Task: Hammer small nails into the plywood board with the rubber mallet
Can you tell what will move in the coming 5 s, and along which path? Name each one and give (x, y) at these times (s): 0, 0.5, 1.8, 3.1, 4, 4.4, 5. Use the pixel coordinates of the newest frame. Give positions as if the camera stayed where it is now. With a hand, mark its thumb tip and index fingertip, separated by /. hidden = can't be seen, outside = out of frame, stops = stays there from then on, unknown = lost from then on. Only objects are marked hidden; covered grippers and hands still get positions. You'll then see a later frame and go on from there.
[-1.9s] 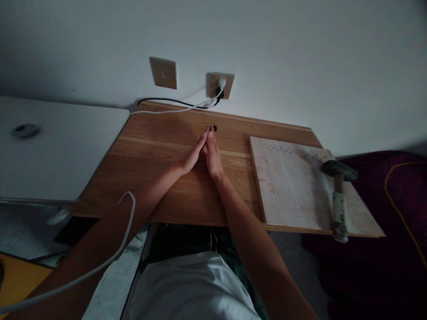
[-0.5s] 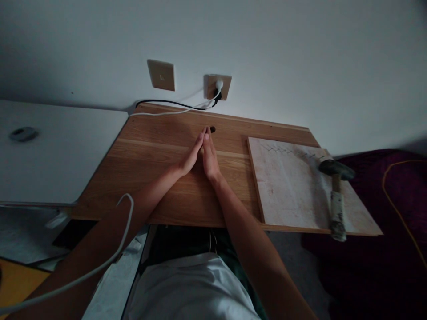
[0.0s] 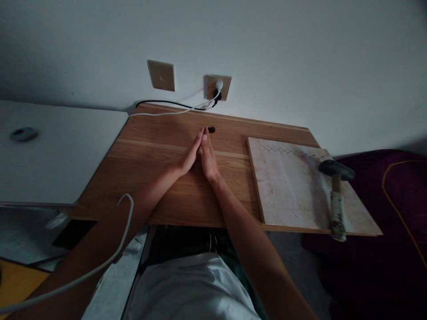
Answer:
plywood board: (302, 184) (302, 184) (302, 182) (250, 186) (207, 186) stops
rubber mallet: (336, 189) (336, 189) (336, 189) (289, 194) (240, 194) stops
left hand: (196, 134)/(204, 123) (197, 134)/(204, 122) (290, 217)/(285, 195) (209, 224)/(220, 199) (196, 182)/(198, 163) (195, 146)/(197, 139) (185, 132)/(187, 135)
right hand: (205, 133)/(203, 124) (205, 133)/(203, 125) (323, 200)/(325, 183) (256, 245)/(262, 227) (246, 170)/(241, 159) (235, 148)/(232, 146) (203, 148)/(205, 150)

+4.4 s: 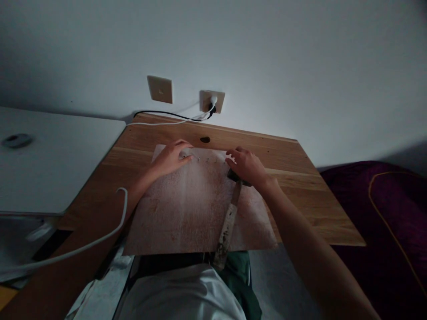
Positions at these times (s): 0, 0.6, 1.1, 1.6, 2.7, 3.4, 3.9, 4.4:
left hand: (190, 156)/(192, 149) (181, 143)/(183, 145) (181, 144)/(182, 147) (182, 144)/(183, 146) (184, 156)/(188, 153) (189, 161)/(194, 158) stops
right hand: (229, 159)/(226, 156) (198, 157)/(200, 159) (196, 158)/(198, 158) (200, 157)/(198, 160) (201, 165)/(197, 166) (207, 158)/(208, 160) (209, 159)/(205, 161) (213, 157)/(207, 156)

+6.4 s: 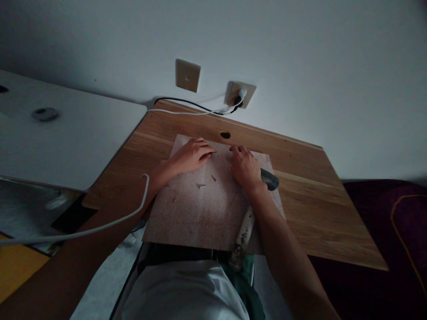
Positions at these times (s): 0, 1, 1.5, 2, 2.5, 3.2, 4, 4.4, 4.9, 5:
left hand: (210, 155)/(216, 155) (209, 155)/(216, 154) (208, 155)/(216, 155) (208, 155)/(216, 154) (208, 155)/(216, 155) (208, 156)/(215, 155) (209, 155)/(215, 153) (208, 150)/(212, 148) (196, 141)/(201, 139) (196, 141)/(200, 140)
right hand: (239, 157)/(230, 152) (247, 155)/(247, 156) (246, 156)/(247, 158) (247, 158)/(248, 160) (237, 158)/(239, 165) (252, 157)/(256, 166) (260, 146)/(258, 153) (266, 143)/(264, 148) (220, 149)/(225, 158) (211, 151)/(218, 160)

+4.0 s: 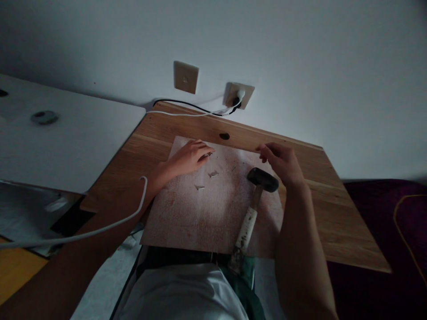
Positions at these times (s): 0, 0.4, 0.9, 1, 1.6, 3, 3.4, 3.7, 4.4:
left hand: (208, 157)/(214, 154) (207, 151)/(211, 149) (195, 142)/(200, 141) (195, 143)/(199, 142) (197, 144)/(201, 142) (199, 139)/(199, 140) (198, 139)/(200, 140) (198, 133)/(197, 140) (194, 130)/(197, 130)
right hand: (259, 147)/(257, 154) (265, 144)/(264, 149) (219, 151)/(224, 159) (210, 152)/(217, 161) (215, 153)/(208, 156) (204, 151)/(202, 150) (212, 162)/(209, 165) (211, 155)/(210, 157) (197, 149)/(191, 147)

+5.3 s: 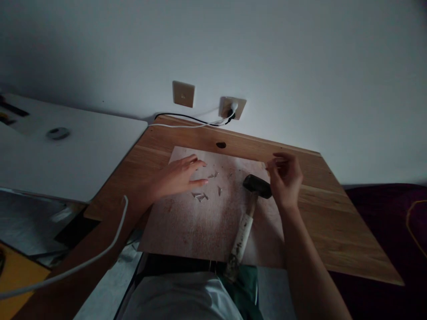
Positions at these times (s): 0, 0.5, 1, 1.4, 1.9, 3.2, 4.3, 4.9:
bunch of small nails: (206, 188) (208, 189) (215, 187) (220, 185) (223, 186) (218, 188) (220, 188) (225, 191)
left hand: (205, 181)/(204, 170) (202, 202)/(206, 190) (206, 194)/(212, 187) (218, 193)/(226, 178) (221, 192)/(229, 185) (201, 190)/(210, 184) (201, 185)/(211, 182) (210, 192)/(222, 189)
right hand: (270, 161)/(272, 157) (275, 164)/(277, 159) (283, 168)/(284, 165) (278, 168)/(277, 166) (277, 168)/(275, 167) stops

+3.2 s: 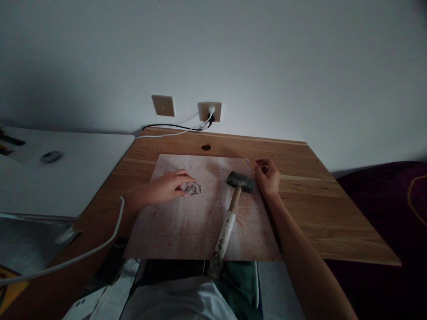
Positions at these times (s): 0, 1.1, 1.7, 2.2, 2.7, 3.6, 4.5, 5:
plywood board: (202, 204) (202, 204) (202, 204) (202, 204) (202, 204) (200, 206) (133, 191) (137, 190)
rubber mallet: (232, 209) (232, 209) (232, 209) (232, 209) (232, 209) (228, 211) (148, 196) (148, 194)
bunch of small nails: (193, 188) (195, 189) (196, 190) (195, 190) (193, 192) outside stops
left hand: (186, 194)/(194, 187) (186, 189)/(194, 185) (195, 195)/(206, 191) (194, 193)/(199, 195) (194, 193)/(197, 198) (181, 254)/(179, 229) (104, 195)/(104, 187) (67, 198)/(63, 195)
right hand: (255, 164)/(255, 164) (254, 165)/(254, 164) (255, 165)/(255, 164) (254, 164)/(254, 164) (254, 165)/(254, 164) (256, 203)/(255, 199) (183, 195)/(184, 187) (184, 200)/(182, 192)

